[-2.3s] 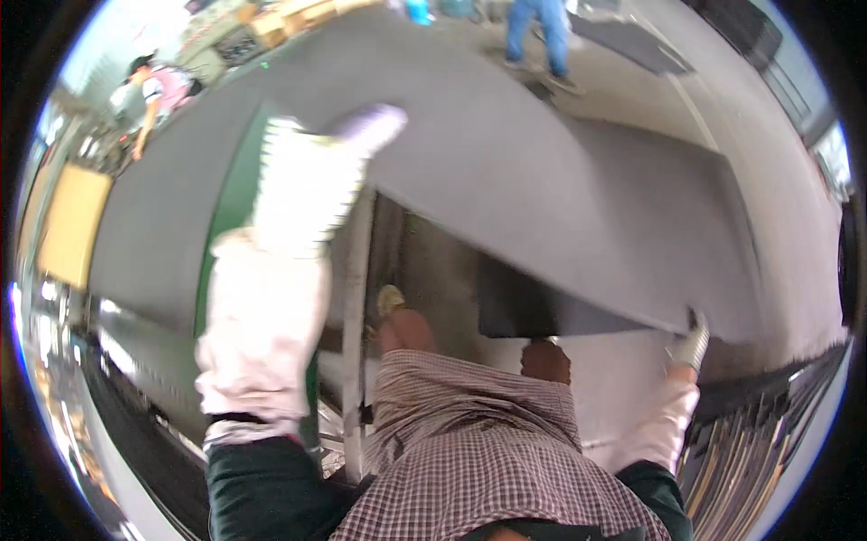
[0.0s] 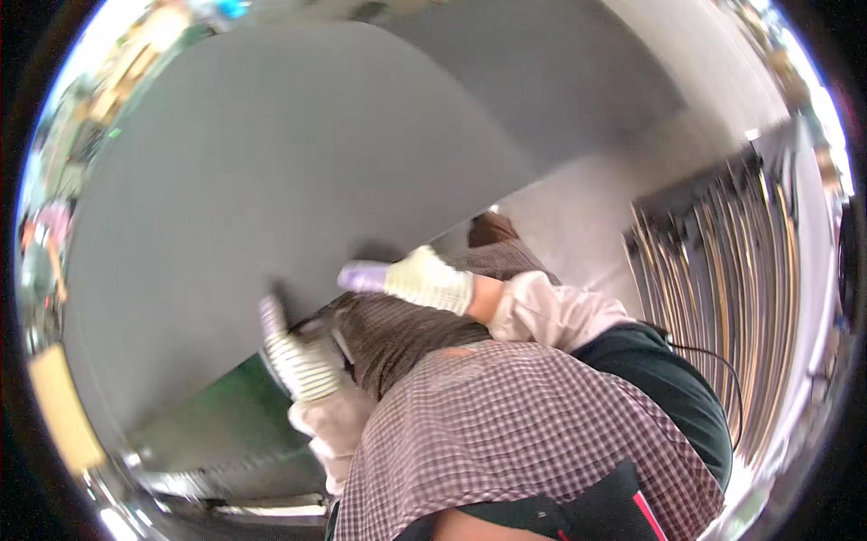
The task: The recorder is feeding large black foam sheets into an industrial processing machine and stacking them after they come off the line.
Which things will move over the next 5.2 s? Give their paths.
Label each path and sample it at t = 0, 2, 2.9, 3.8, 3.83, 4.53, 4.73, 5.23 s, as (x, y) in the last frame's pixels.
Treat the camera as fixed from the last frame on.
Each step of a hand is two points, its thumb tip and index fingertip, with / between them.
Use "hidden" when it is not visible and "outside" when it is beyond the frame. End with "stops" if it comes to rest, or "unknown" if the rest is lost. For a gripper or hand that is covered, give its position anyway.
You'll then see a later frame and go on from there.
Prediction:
large black foam sheet: (555, 78) (161, 282) (171, 272) (163, 284) (170, 283) (205, 256) (120, 279) (83, 421)
large black foam sheet: hidden (614, 72) (614, 72) (614, 72) (614, 72) (614, 72) (484, 89) (476, 94)
left hand: (276, 309)/(277, 297) (243, 436)/(209, 396) (248, 328)/(246, 321) (224, 346)/(226, 332) (218, 354)/(221, 341) (209, 369)/(192, 378) (193, 310)/(165, 315) (391, 182)/(377, 180)
right hand: (379, 284)/(378, 266) (488, 181)/(483, 164) (463, 175)/(460, 160) (436, 221)/(426, 191) (457, 211)/(452, 176) (503, 207)/(508, 209) (489, 204)/(503, 216) (501, 196)/(511, 207)

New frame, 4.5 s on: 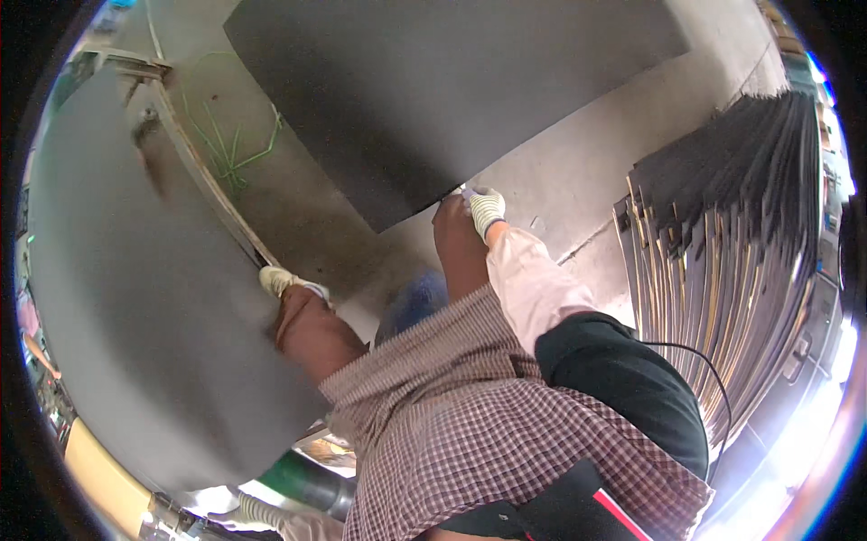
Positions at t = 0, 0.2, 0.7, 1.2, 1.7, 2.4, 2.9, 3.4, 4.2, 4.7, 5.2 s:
large black foam sheet: (149, 311) (93, 388) (144, 536) (144, 536) (144, 536) (144, 536) (144, 536) (144, 536) hidden hidden hidden
large black foam sheet: (454, 81) (429, 95) (425, 88) (352, 35) outside (165, 540) outside outside (96, 361) hidden hidden
large black foam sheet: hidden hidden hidden (668, 355) (668, 355) (668, 355) (668, 355) (668, 355) (444, 91) (414, 83) (292, 121)
left hand: (210, 477)/(200, 484) (174, 457)/(156, 468) (292, 273)/(275, 260) (154, 237)/(134, 216) outside (221, 491)/(215, 480) (232, 494)/(217, 465) (241, 479)/(237, 462) (172, 439)/(144, 464) (337, 254)/(356, 268) (63, 414)/(58, 386)
right hand: (456, 195)/(462, 194) (437, 181)/(456, 190) (452, 168)/(466, 178) (523, 118)/(522, 93) (479, 262)/(461, 227) (367, 370)/(369, 321) (332, 501)/(323, 476) (364, 437)/(349, 419) (443, 179)/(459, 185) (456, 152)/(459, 159) (609, 121)/(587, 112)

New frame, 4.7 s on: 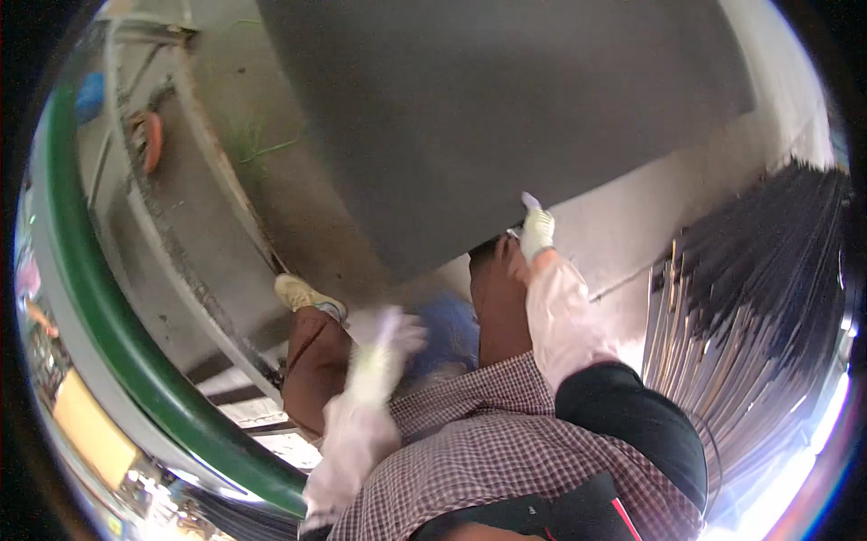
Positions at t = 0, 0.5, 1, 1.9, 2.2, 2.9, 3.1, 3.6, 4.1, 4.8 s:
large black foam sheet: (494, 101) outside outside hidden hidden hidden (187, 499) (103, 382) hidden hidden
large black foam sheet: hidden outside outside outside outside outside outside (503, 115) (488, 107) (217, 224)
right hand: (526, 192)/(527, 198) (712, 247)/(694, 225) (449, 456)/(445, 389) outside outside (421, 534)/(395, 521) (360, 505)/(350, 468) (493, 222)/(505, 226) (508, 193)/(511, 205) (729, 268)/(725, 248)

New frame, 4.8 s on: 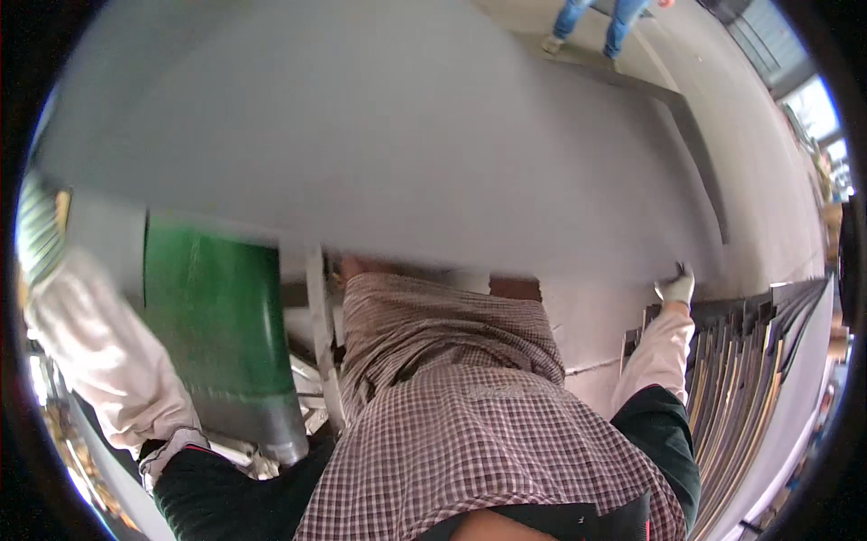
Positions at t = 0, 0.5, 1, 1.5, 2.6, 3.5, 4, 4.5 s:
large black foam sheet: (379, 142) (149, 253) (152, 243) (181, 214) (304, 145) (135, 158) stops
large black foam sheet: (691, 142) (691, 142) (691, 142) (691, 142) (691, 142) (555, 148) (591, 118) (300, 107)
right hand: (672, 260)/(668, 254) (448, 252)/(455, 228) (476, 213)/(484, 198) (512, 191)/(515, 183) (534, 266)/(536, 269) (537, 253)/(536, 260) (540, 153)/(539, 153) (631, 237)/(620, 223)

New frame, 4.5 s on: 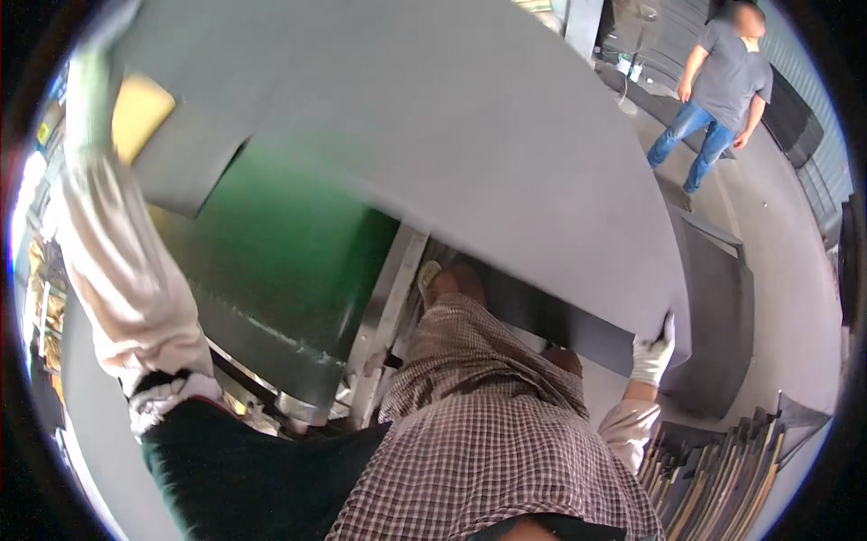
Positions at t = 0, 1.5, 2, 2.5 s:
large black foam sheet: (447, 142) (313, 128) (382, 157) (436, 138)
large black foam sheet: (711, 318) (711, 318) (711, 318) (582, 264)
right hand: (672, 319)/(665, 308) (489, 181)/(480, 180) (346, 283)/(356, 287) (534, 328)/(526, 340)

